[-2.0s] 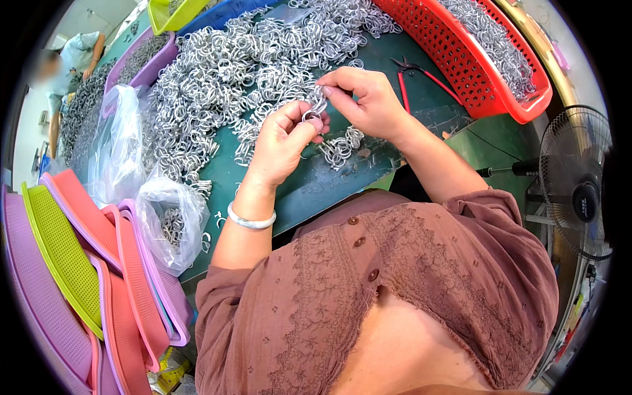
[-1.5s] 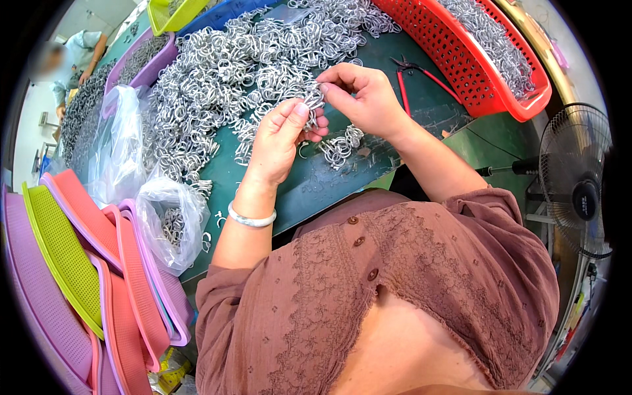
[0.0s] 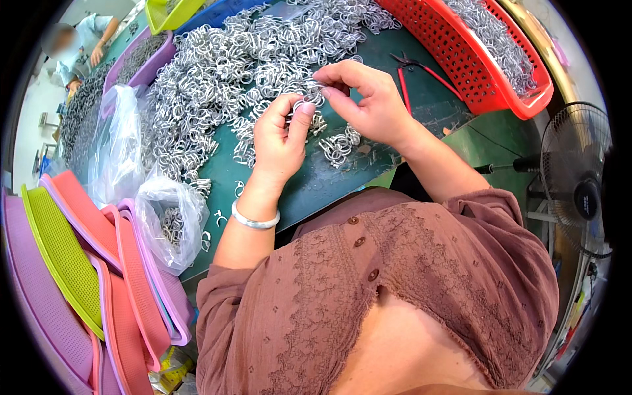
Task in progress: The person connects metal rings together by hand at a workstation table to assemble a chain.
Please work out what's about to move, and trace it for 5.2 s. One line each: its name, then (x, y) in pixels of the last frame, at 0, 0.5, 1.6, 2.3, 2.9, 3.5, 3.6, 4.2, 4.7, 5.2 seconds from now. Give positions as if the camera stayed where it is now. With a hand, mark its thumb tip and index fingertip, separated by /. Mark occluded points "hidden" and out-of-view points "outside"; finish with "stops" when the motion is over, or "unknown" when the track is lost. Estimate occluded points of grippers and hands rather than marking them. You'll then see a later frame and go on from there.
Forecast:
small cluster of linked silver metal rings: (308, 99) (311, 100) (315, 99) (314, 102) (317, 103) (322, 100) (322, 99) (318, 103) (316, 107) (320, 103)
left hand: (307, 106)/(309, 103) (315, 111)/(305, 103) (318, 114)/(312, 104) (312, 110)/(309, 104) (311, 112)/(308, 101) (313, 112)/(314, 97) (309, 109)/(315, 96) (295, 102)/(313, 96) (302, 103)/(311, 95) (309, 106)/(312, 93)
right hand: (328, 90)/(321, 76) (332, 97)/(322, 83) (326, 105)/(316, 81) (324, 105)/(316, 83) (324, 111)/(315, 89) (335, 97)/(324, 79) (336, 97)/(325, 80) (339, 100)/(324, 86) (331, 107)/(322, 92) (329, 106)/(323, 87)

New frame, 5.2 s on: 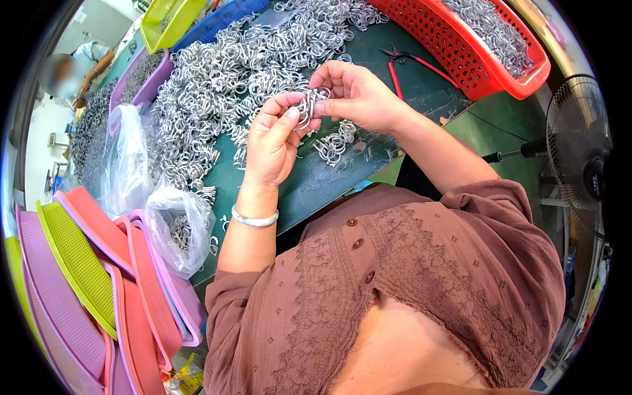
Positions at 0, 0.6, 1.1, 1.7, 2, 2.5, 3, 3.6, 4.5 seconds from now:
small cluster of linked silver metal rings: (309, 106) (304, 101) (303, 92) (307, 91) (308, 93) (315, 95) (318, 97) (315, 100) (308, 105)
left hand: (297, 110)/(300, 96) (301, 103)/(304, 92) (304, 97)/(303, 84) (317, 98)/(302, 76) (318, 102)/(307, 81) (305, 90)/(302, 80) (310, 97)/(307, 81) (301, 102)/(309, 87) (295, 105)/(309, 89)
right hand: (317, 108)/(310, 90) (329, 99)/(316, 88) (324, 82)/(322, 83) (338, 81)/(330, 80) (337, 90)/(333, 85) (338, 97)/(334, 87) (339, 96)/(324, 82) (334, 102)/(320, 83) (335, 91)/(328, 84)

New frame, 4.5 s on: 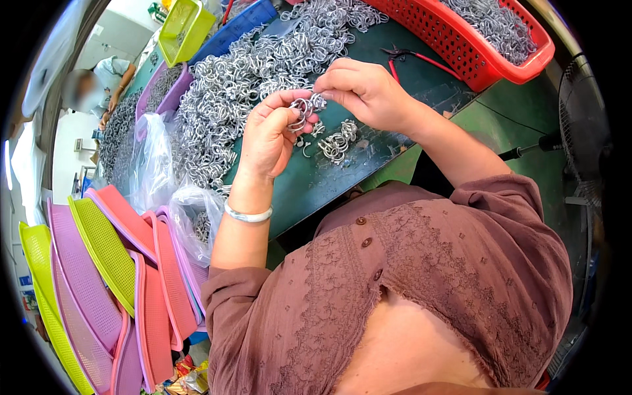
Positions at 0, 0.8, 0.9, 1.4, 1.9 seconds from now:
small cluster of linked silver metal rings: (306, 109) (312, 108) (313, 105) (316, 100) (316, 96)
left hand: (295, 110)/(307, 94) (302, 102)/(313, 94) (306, 105)/(315, 93) (316, 110)/(316, 103) (316, 108)/(319, 101)

